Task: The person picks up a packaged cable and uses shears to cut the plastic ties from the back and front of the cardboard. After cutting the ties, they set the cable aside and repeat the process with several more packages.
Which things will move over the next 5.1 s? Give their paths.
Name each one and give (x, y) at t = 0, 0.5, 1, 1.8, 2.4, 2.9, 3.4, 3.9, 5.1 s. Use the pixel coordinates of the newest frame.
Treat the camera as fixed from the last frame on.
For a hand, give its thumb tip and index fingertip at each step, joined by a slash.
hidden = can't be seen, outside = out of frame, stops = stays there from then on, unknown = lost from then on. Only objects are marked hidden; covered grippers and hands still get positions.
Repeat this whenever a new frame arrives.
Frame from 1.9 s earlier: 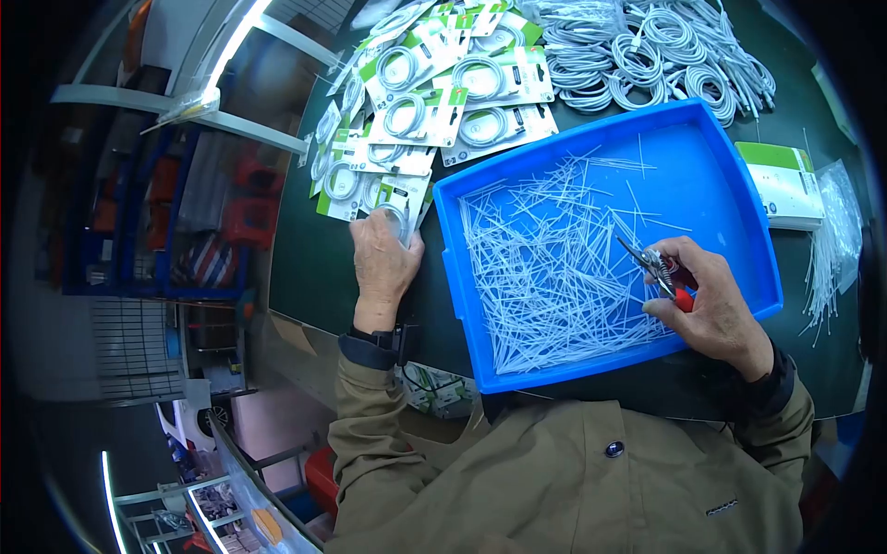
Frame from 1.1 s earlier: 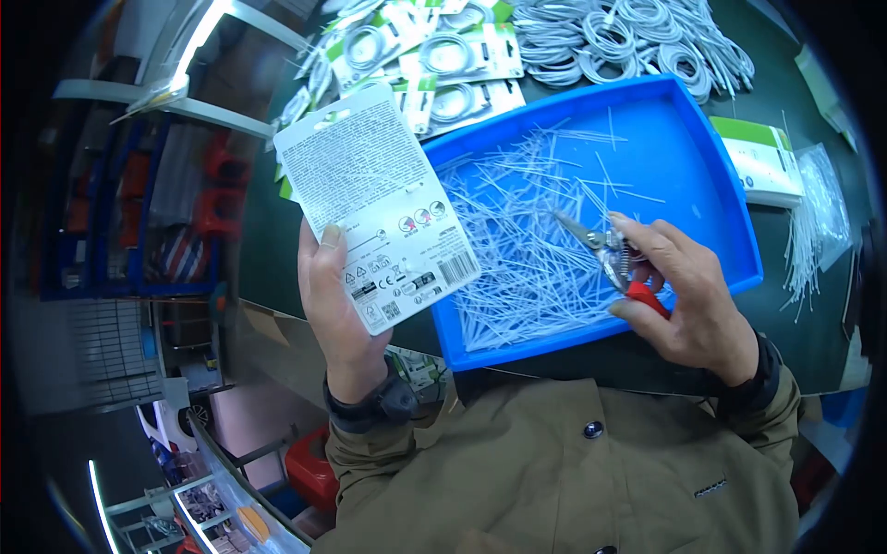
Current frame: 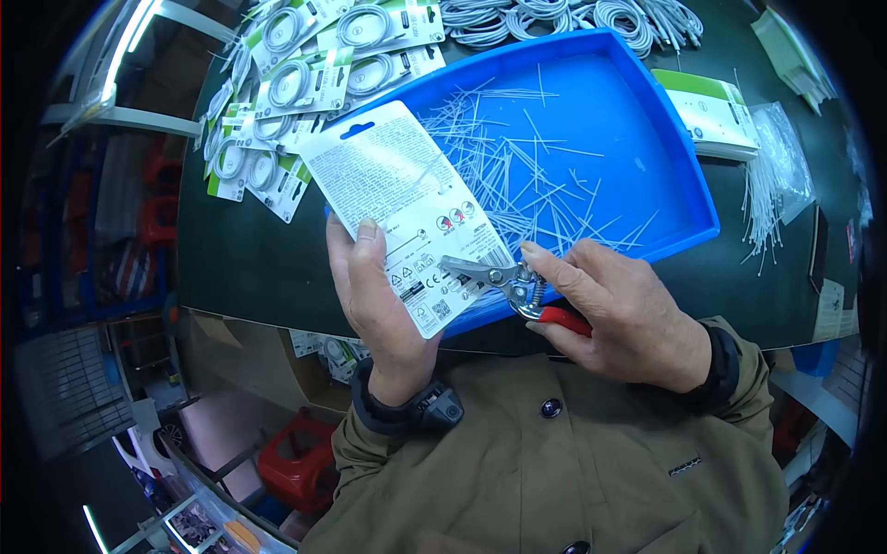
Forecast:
red-handled metal shears: (517, 285) (560, 247) (559, 253) (544, 272) (467, 337) (445, 322) (457, 299) (476, 287) (591, 163)
white cable on green-white card: (409, 219) (460, 229) (466, 226) (475, 209) (258, 323) (269, 317) (275, 320) (346, 318) hidden
left hand: (368, 232)/(382, 180) (426, 237)/(423, 186) (435, 230)/(432, 184) (451, 230)/(447, 182) (269, 273)/(289, 287) (263, 249)/(307, 290) (285, 268)/(309, 285) (369, 298)/(392, 284) (206, 322)/(207, 311)
right hand: (548, 329)/(528, 251) (579, 291)/(573, 207) (573, 303)/(572, 225) (561, 317)/(556, 235) (525, 357)/(461, 295) (502, 346)/(442, 285) (516, 319)/(457, 267) (454, 326)/(451, 278) (576, 202)/(569, 134)

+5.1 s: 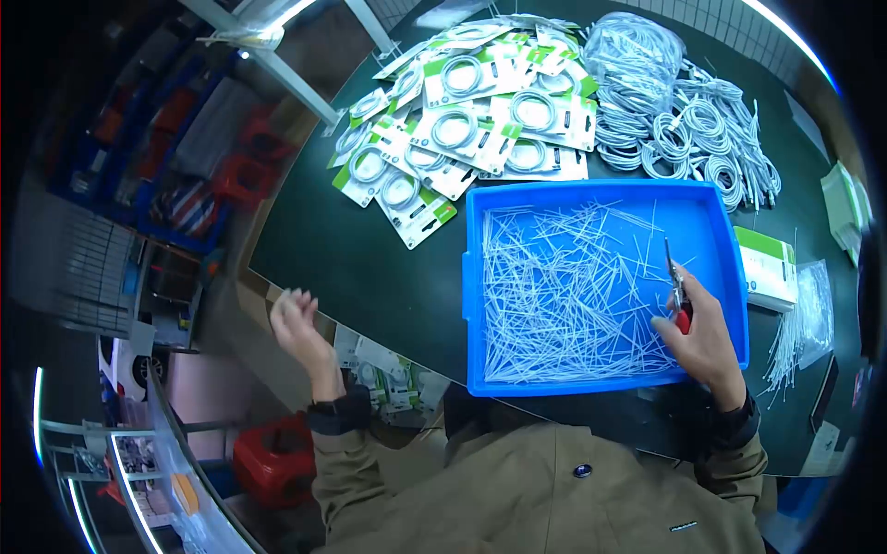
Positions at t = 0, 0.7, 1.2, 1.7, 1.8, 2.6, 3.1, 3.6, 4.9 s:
red-handled metal shears: (678, 295) (703, 291) (667, 307) (634, 329) (633, 329) (614, 365) (621, 362) (623, 376) (562, 399)
white cable on green-white card: (464, 136) (463, 115) (510, 200) (557, 290) (558, 293) (570, 303) (576, 307) (552, 300) (416, 343)
left hand: (294, 297)/(294, 287) (459, 139)/(469, 107) (481, 173)/(488, 153) (542, 294)/(537, 247) (547, 300)/(541, 252) (552, 298)/(561, 270) (556, 295)/(567, 273) (518, 282)/(529, 263) (404, 248)/(441, 316)
right hand: (659, 321)/(669, 269) (687, 317)/(698, 257) (656, 349)/(680, 276) (631, 371)/(653, 304) (630, 369)/(652, 305) (620, 402)/(630, 338) (625, 396)/(638, 338) (627, 405)/(637, 347) (598, 428)/(578, 368)

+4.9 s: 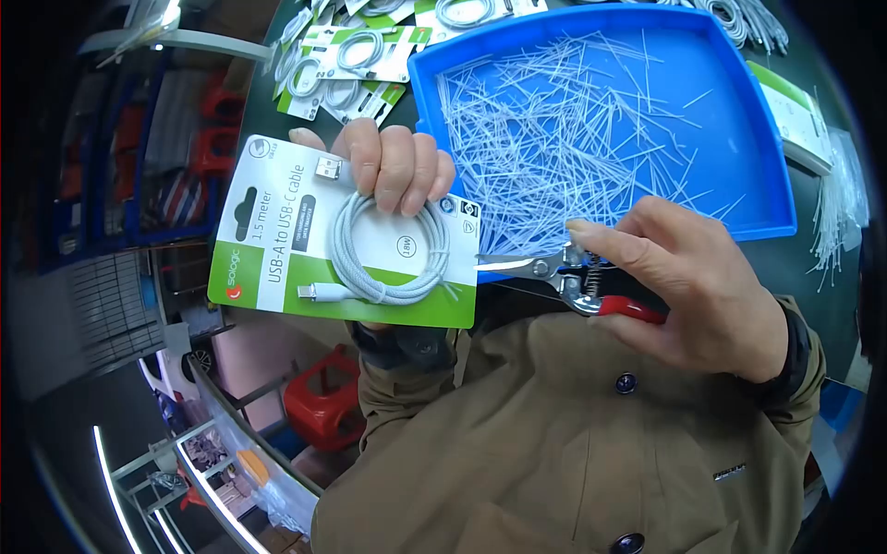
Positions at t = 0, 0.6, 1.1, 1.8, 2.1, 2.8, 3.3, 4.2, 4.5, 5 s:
red-handled metal shears: (565, 276) (541, 283) (548, 281) (557, 238) (579, 245) (700, 153) (710, 132) (615, 188) (612, 183) (649, 214)
white cable on green-white card: (346, 238) (350, 264) (352, 276) (416, 280) (414, 287) hidden hidden hidden hidden hidden
white cable on green-white card: (369, 53) (369, 53) (369, 53) (369, 53) (369, 53) (369, 53) (367, 36) (474, 144) (495, 148) (556, 168)
left hand: (300, 131)/(356, 193) (269, 148)/(364, 211) (255, 194)/(372, 225) (292, 193)/(415, 215) (291, 211)/(401, 231) (290, 194)/(276, 185) (358, 58)/(361, 30) (416, 121)/(431, 91) (445, 131)/(454, 98) (536, 147)/(537, 114)
right hand: (625, 311)/(575, 226) (596, 322)/(546, 236) (601, 316)/(556, 238) (549, 284)/(560, 215) (574, 268)/(577, 221) (680, 193)/(677, 108) (700, 171)/(700, 103) (631, 245)/(629, 144) (632, 238)/(628, 138) (654, 269)/(666, 185)

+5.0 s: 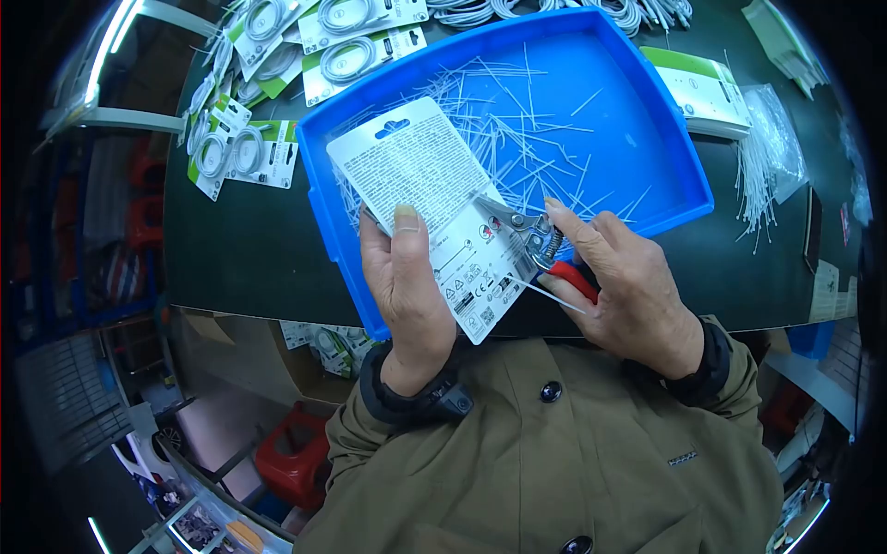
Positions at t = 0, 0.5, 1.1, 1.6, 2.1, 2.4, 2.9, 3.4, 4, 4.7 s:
red-handled metal shears: (536, 240) (525, 269) (524, 265) (548, 285) (544, 283) (544, 289) (581, 284) (443, 323) (415, 319) (424, 283)
white cable on green-white card: (432, 219) (438, 213) (439, 209) (413, 212) (419, 215) (423, 217) (389, 177) (231, 328) (239, 328) (264, 303)
left hand: (399, 211)/(404, 170) (410, 204)/(411, 163) (412, 202)/(420, 162) (331, 213)/(372, 174) (343, 218)/(380, 181) (351, 222)/(384, 182) (357, 228)/(343, 181) (201, 231)/(249, 292) (206, 231)/(263, 303) (273, 200)/(295, 285)
right hand: (554, 290)/(548, 208) (550, 319)/(534, 230) (548, 309)/(532, 229) (573, 324)/(554, 243) (566, 324)/(549, 243) (563, 328)/(553, 254) (584, 331)/(590, 243) (507, 343)/(433, 287) (476, 344)/(399, 283) (489, 297)/(409, 250)

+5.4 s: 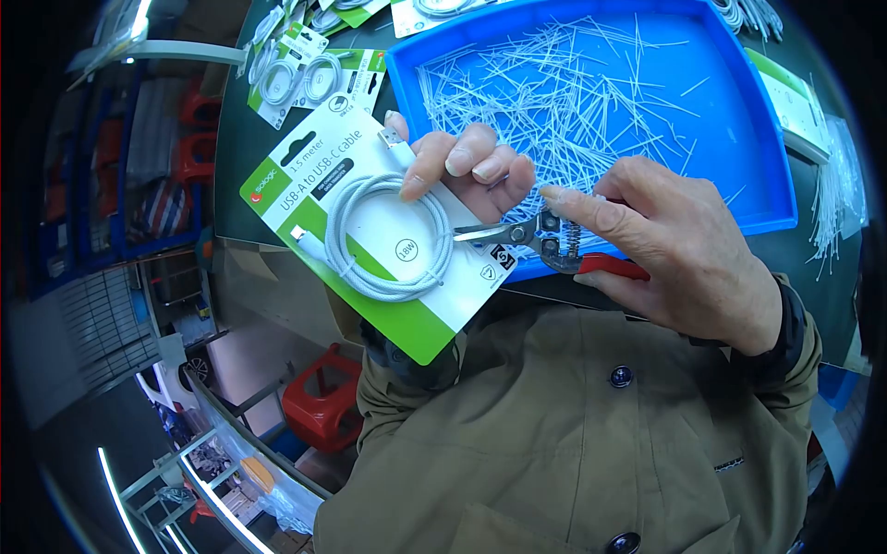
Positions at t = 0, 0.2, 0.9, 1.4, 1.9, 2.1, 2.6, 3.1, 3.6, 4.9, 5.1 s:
red-handled metal shears: (549, 241) (554, 238) (542, 247) (583, 198) (715, 132) (712, 133) (702, 140) (693, 136) (701, 141) (664, 220) (670, 260)
white cable on green-white card: (377, 229) (389, 230) (418, 246) (395, 263) (311, 321) hidden hidden hidden hidden hidden hidden
white cable on green-white card: (335, 82) (335, 82) (335, 82) (335, 82) (335, 82) (335, 82) (338, 77) (335, 55) (288, 42) (562, 161) (553, 162)
left hand: (398, 116)/(404, 211) (414, 119)/(414, 213) (397, 134)/(447, 217) (352, 157)/(416, 235) (256, 326)/(283, 316) (258, 272)/(255, 267) (310, 92)/(349, 41) (325, 83)/(330, 30) (241, 45)/(263, 27) (545, 151)/(543, 111) (524, 144)/(535, 115)
right hand: (609, 268)/(545, 198) (607, 256)/(550, 197) (561, 265)/(559, 204) (600, 228)/(595, 172) (699, 159)/(709, 129) (694, 161)/(705, 124) (691, 176)/(698, 116) (687, 179)/(692, 116) (692, 195)/(695, 92) (670, 273)/(689, 186) (671, 307)/(691, 224)

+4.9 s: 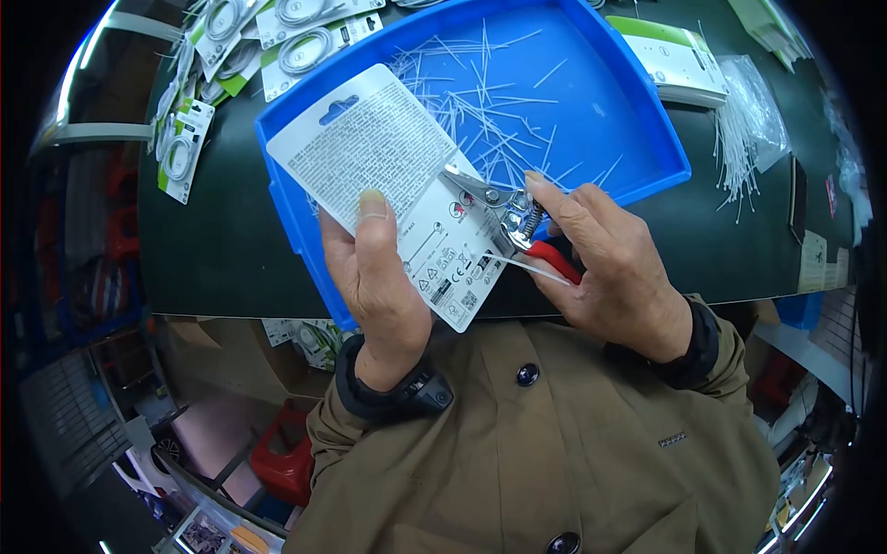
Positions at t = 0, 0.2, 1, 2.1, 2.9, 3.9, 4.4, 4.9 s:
red-handled metal shears: (513, 217) (532, 254) (523, 266) (523, 264) (414, 275) (429, 276) (429, 223) (455, 225)
white cable on green-white card: (391, 194) (386, 196) (395, 191) (433, 185) (216, 305) (249, 303) (312, 290) (271, 342)
left hand: (355, 195)/(364, 153) (339, 193)/(360, 158) (349, 189)/(371, 155) (407, 198)/(408, 149) (178, 205)/(226, 272) (213, 200)/(255, 263) (279, 198)/(331, 252) (206, 258)/(265, 319)
right hand: (538, 266)/(528, 178) (550, 298)/(542, 214) (544, 306)/(532, 223) (542, 302)/(536, 223) (482, 299)/(413, 228) (498, 276)/(423, 233) (419, 282)/(427, 230) (438, 272)/(446, 237)

